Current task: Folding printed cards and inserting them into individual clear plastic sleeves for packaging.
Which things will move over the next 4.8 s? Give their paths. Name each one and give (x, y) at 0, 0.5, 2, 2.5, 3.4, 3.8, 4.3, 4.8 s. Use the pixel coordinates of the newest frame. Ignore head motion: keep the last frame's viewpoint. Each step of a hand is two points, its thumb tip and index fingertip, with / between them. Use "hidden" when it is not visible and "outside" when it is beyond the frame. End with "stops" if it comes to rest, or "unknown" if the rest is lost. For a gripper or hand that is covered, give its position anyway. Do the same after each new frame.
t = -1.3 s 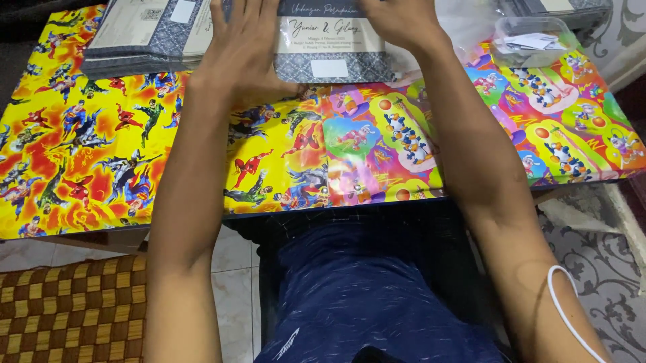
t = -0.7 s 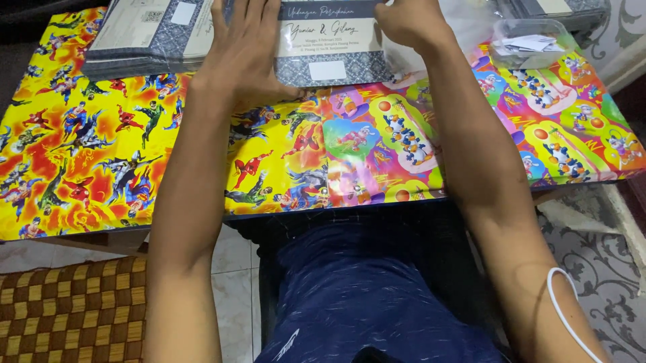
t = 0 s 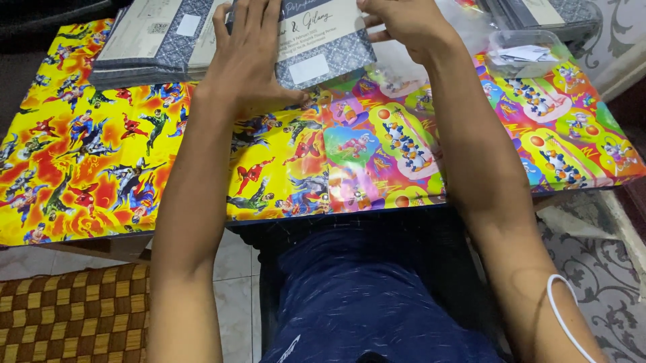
printed invitation card in clear plastic sleeve: (295, 35) (292, 25) (288, 28) (287, 28) (280, 44) (275, 45) stops
left hand: (308, 95)/outside (313, 91)/outside (306, 89)/outside (305, 89)/outside (313, 95)/outside (316, 95)/outside (317, 95)/outside (317, 95)/(299, 0)
right hand: (363, 5)/outside (362, 6)/outside outside outside/(358, 1) (348, 16)/(335, 13) (343, 25)/(327, 20) (341, 26)/(326, 21) (339, 29)/(326, 23)

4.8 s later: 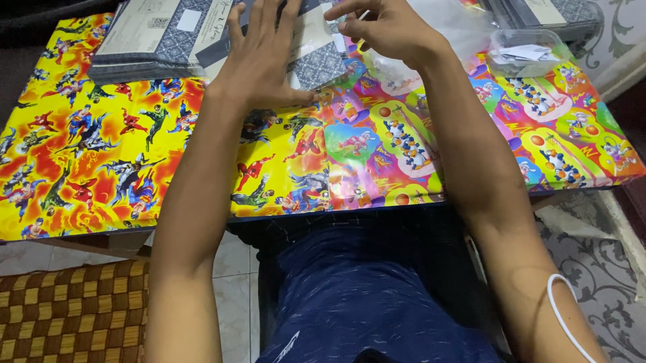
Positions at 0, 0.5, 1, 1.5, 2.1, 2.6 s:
right hand: (341, 27)/(328, 20) (337, 30)/(321, 25) (330, 31)/(318, 26) (328, 39)/(320, 19) (328, 28)/(329, 12) (329, 28)/(322, 19)

